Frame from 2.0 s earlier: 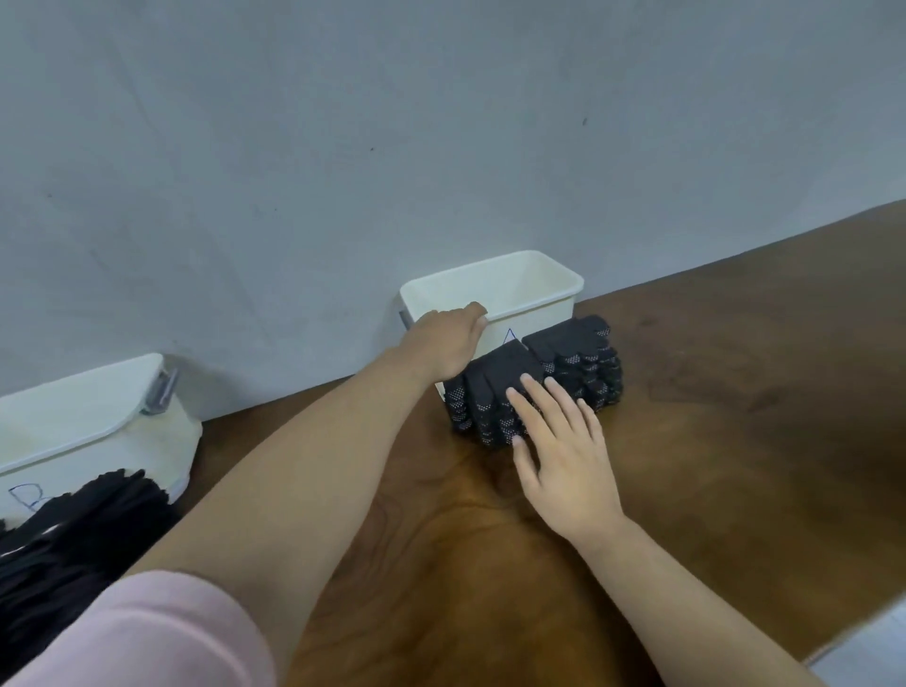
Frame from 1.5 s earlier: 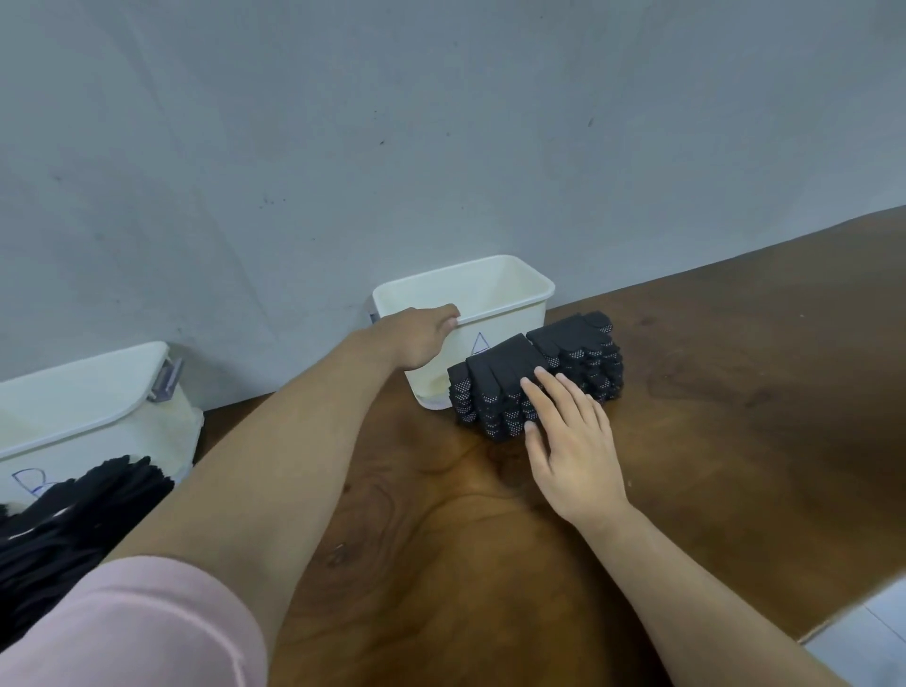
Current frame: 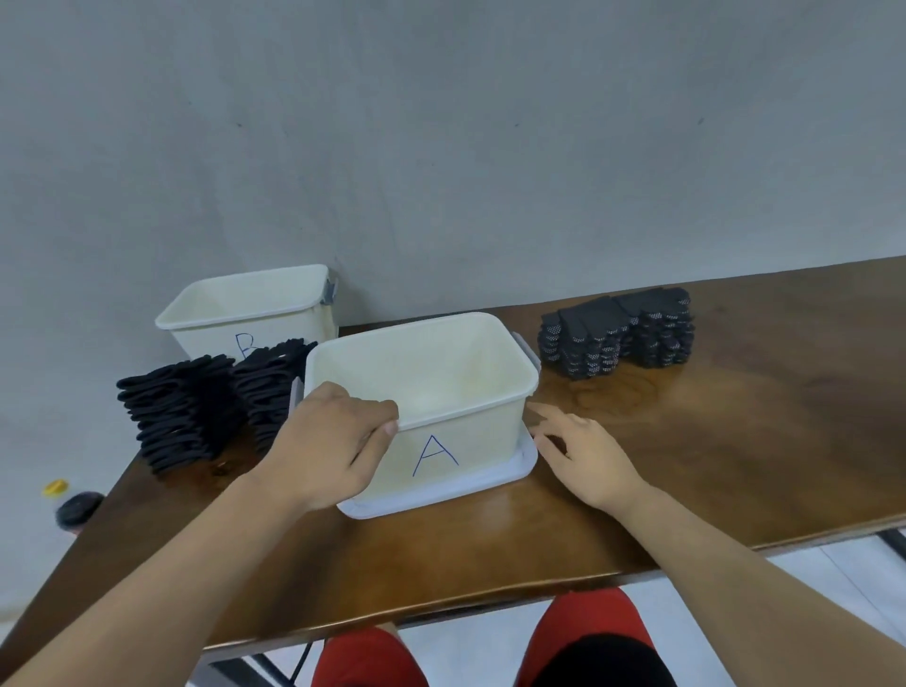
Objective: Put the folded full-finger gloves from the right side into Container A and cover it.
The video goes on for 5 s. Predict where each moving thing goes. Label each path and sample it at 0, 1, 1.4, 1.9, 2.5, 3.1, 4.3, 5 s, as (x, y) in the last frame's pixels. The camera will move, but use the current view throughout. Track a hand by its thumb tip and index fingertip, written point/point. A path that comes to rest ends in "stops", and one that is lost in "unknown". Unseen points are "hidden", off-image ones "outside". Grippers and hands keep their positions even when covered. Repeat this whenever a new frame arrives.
white container marked A: (422, 408) (431, 430) stops
pale lid of container A: (442, 486) (478, 535) stops
stack of black dotted full-finger gloves: (582, 339) (582, 339) (582, 339) (575, 338) (579, 353) (579, 357) (406, 293) (368, 322)
left hand: (387, 414)/(369, 442) (471, 354)/(448, 377) (581, 293)/(559, 304) (614, 304)/(588, 340) (620, 325)/(589, 351) (618, 351)/(594, 360) (442, 283)/(412, 244) (341, 266)/(348, 287)
right hand: (539, 430)/(530, 398) (586, 412)/(591, 381) (601, 352)/(609, 322) (597, 347)/(608, 324) (636, 339)/(640, 320) (643, 337)/(643, 319) (408, 213)/(433, 201) (365, 259)/(364, 286)

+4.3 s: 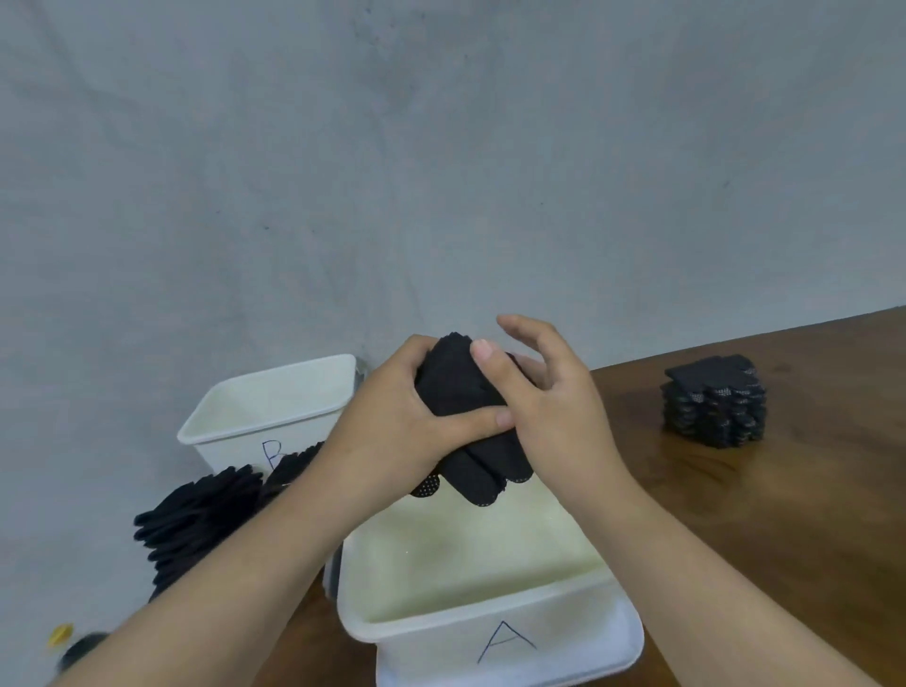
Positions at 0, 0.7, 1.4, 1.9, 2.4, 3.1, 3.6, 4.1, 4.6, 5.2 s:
stack of black dotted full-finger gloves: (469, 418) (415, 450) (420, 492) (439, 571) (445, 583) (452, 564) stops
left hand: (517, 411)/(473, 363) (391, 391)/(396, 407) (379, 427)/(382, 426) (357, 455)/(376, 440) (369, 462)/(384, 445) (528, 404)/(540, 398) (707, 336)/(693, 351) (752, 339)/(713, 374) (754, 373)/(707, 404) (756, 372)/(715, 398)
right hand: (476, 339)/(493, 313) (423, 388)/(417, 410) (439, 405)/(436, 446) (436, 505)/(431, 538) (435, 498)/(437, 530) (600, 425)/(585, 414) (745, 410)/(745, 389) (712, 414)/(727, 389) (722, 425)/(727, 409) (725, 431)/(729, 413)

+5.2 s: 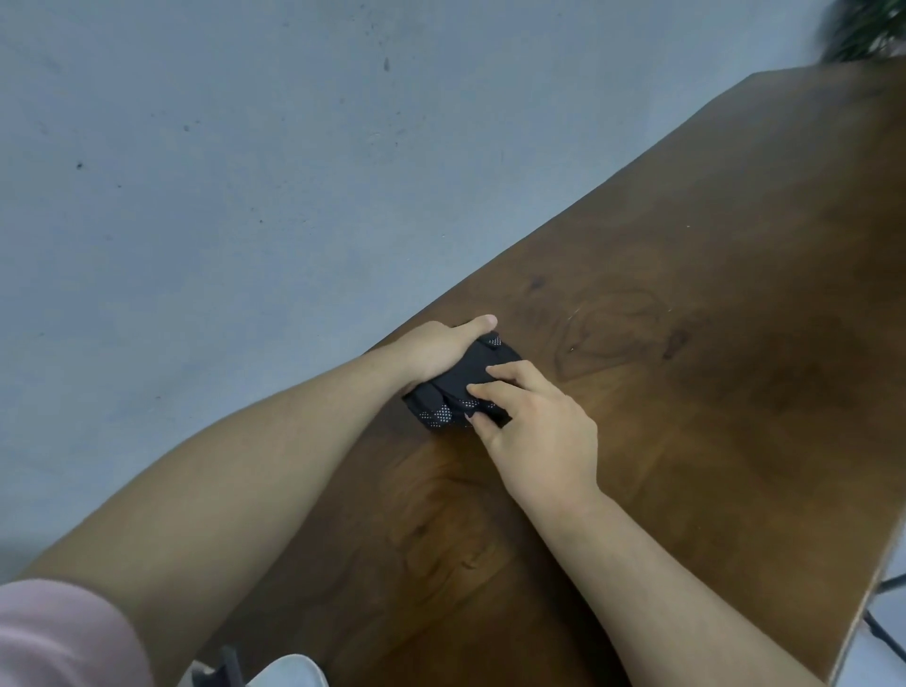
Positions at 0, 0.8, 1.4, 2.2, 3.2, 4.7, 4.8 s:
white container marked A: (212, 674) (212, 674) (212, 674) (212, 674) (212, 674) outside outside
stack of black dotted full-finger gloves: (462, 382) (152, 366) outside outside outside (183, 531) (183, 531)
left hand: (494, 316)/(470, 361) (14, 194)/(44, 287) unknown
right hand: (478, 416)/(475, 391) (135, 322)/(226, 240) unknown

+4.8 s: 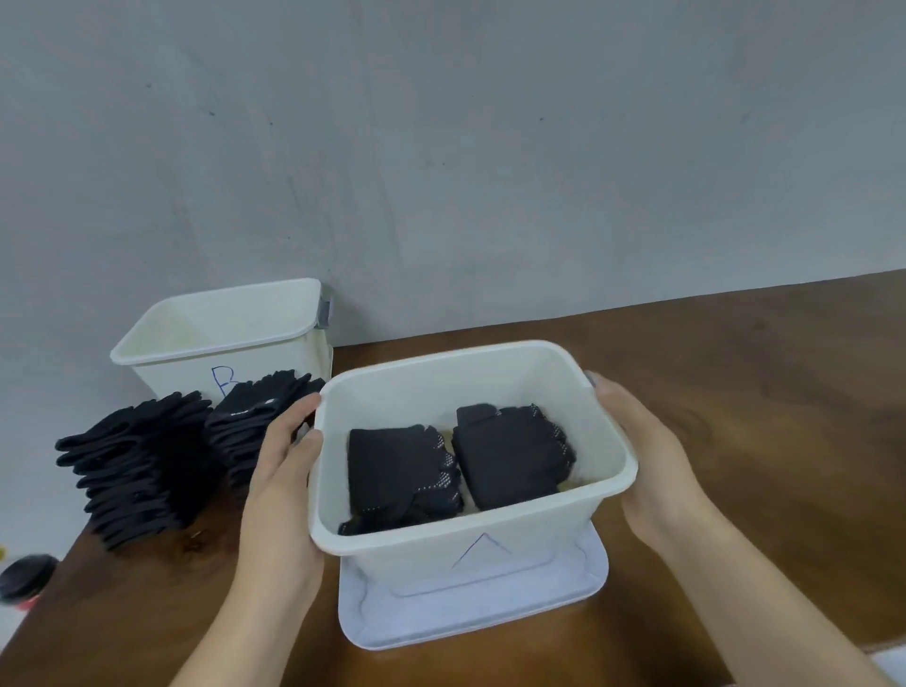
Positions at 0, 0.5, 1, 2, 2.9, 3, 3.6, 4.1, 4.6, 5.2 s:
white container marked A: (471, 465) (506, 352) (508, 373) (508, 373) (508, 373) (508, 373) (508, 373) (508, 373) (508, 373) (546, 359)
pale lid of container A: (474, 592) (474, 592) (474, 592) (523, 239) (499, 322) (499, 322) (500, 328) (500, 326) (502, 325) (545, 311)
left hand: (326, 437)/(327, 395) (410, 321)/(409, 301) (379, 390)/(381, 381) (361, 221)/(382, 200) (385, 322)/(393, 322) (396, 329)/(413, 336) (430, 306)/(417, 292) (527, 324)/(511, 303) (464, 299)/(461, 295) (478, 330)/(458, 310)
right hand: (596, 392)/(579, 377) (590, 308)/(573, 312) (613, 362)/(585, 380) (718, 213)/(675, 214) (582, 278)/(571, 276) (540, 283)/(535, 275) (505, 326)/(492, 306) (619, 310)/(599, 320) (562, 294)/(554, 278) (506, 323)/(519, 306)

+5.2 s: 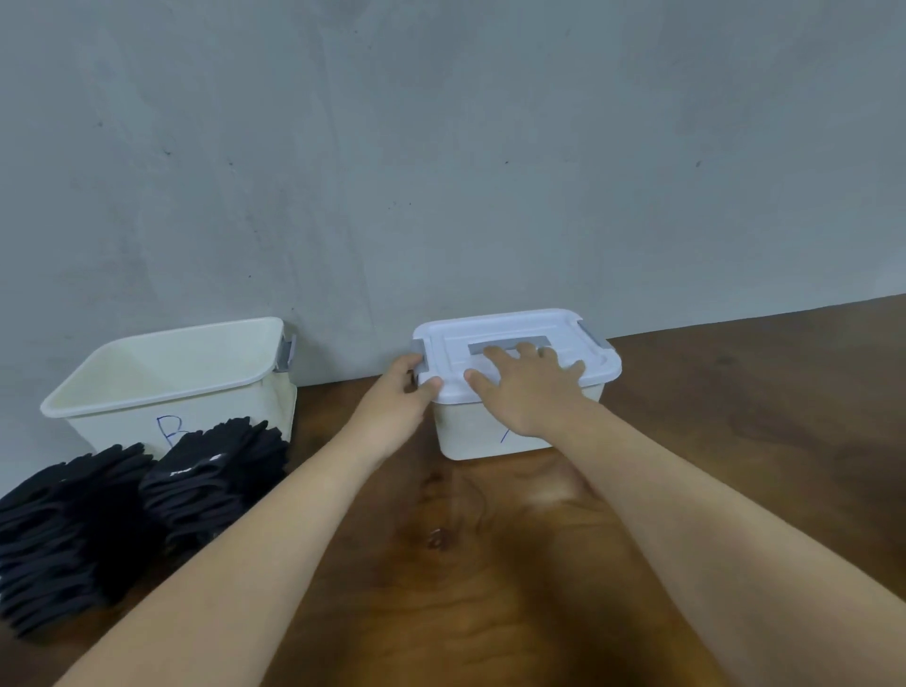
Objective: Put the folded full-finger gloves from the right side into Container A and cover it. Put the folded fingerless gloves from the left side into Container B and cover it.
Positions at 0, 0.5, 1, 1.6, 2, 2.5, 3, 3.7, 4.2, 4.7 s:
white container marked A: (512, 404) (580, 357) (598, 355) (596, 344) stops
pale lid of container A: (514, 350) (581, 314) (603, 310) (599, 300) stops
white container marked B: (176, 388) (176, 388) (176, 388) (176, 388) (207, 390) (293, 382) (430, 382) (414, 495) (457, 487) (484, 491)
pale lid of container B: hidden (292, 435) (292, 435) (305, 439) (312, 441) (322, 444) (427, 456) (428, 609) (479, 594) (504, 596)
left hand: (442, 375)/(423, 353) (536, 327)/(514, 312) (552, 323)/(533, 309) (277, 346)/(283, 329) (106, 388)/(75, 378) (217, 369)/(175, 360) (384, 392)/(336, 420) (334, 580)/(309, 572) (383, 579)/(357, 552) (364, 546)/(367, 521)
right hand: (470, 368)/(485, 348) (561, 325)/(564, 313) (581, 318)/(583, 310) (330, 335)/(337, 327) (234, 360)/(249, 342) (352, 348)/(360, 335) (512, 354)/(510, 358) (546, 463)/(532, 453) (578, 461)/(568, 439) (559, 449)/(533, 401)

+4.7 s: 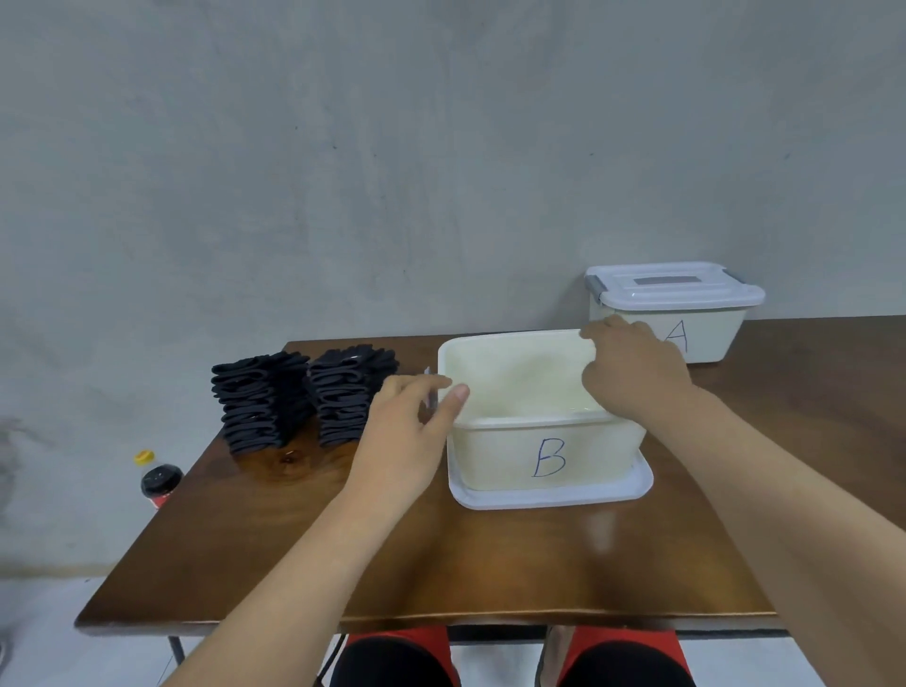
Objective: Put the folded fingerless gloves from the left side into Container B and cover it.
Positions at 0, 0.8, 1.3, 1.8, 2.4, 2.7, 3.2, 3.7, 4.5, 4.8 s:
white container marked B: (544, 412) (561, 420) stops
stack of black fingerless gloves: (350, 392) (350, 392) (353, 378) (349, 380) (332, 354) (342, 290) (413, 269) (453, 283) (509, 354) (506, 384)
left hand: (460, 387)/(460, 386) (392, 357)/(373, 349) (384, 394)/(366, 354) (381, 396)/(338, 347) (376, 376)/(327, 328) (319, 294)/(269, 274) (403, 251)/(351, 182) (432, 268)/(412, 209) (483, 321)/(478, 303) (491, 345)/(491, 323)
right hand: (604, 367)/(589, 335) (443, 331)/(427, 338) (369, 360)/(381, 362) (363, 381)/(374, 385) (349, 353)/(347, 350) (370, 285)/(363, 271) (445, 259)/(427, 238) (493, 230)/(457, 257) (538, 369)/(510, 363) (533, 406)/(498, 400)

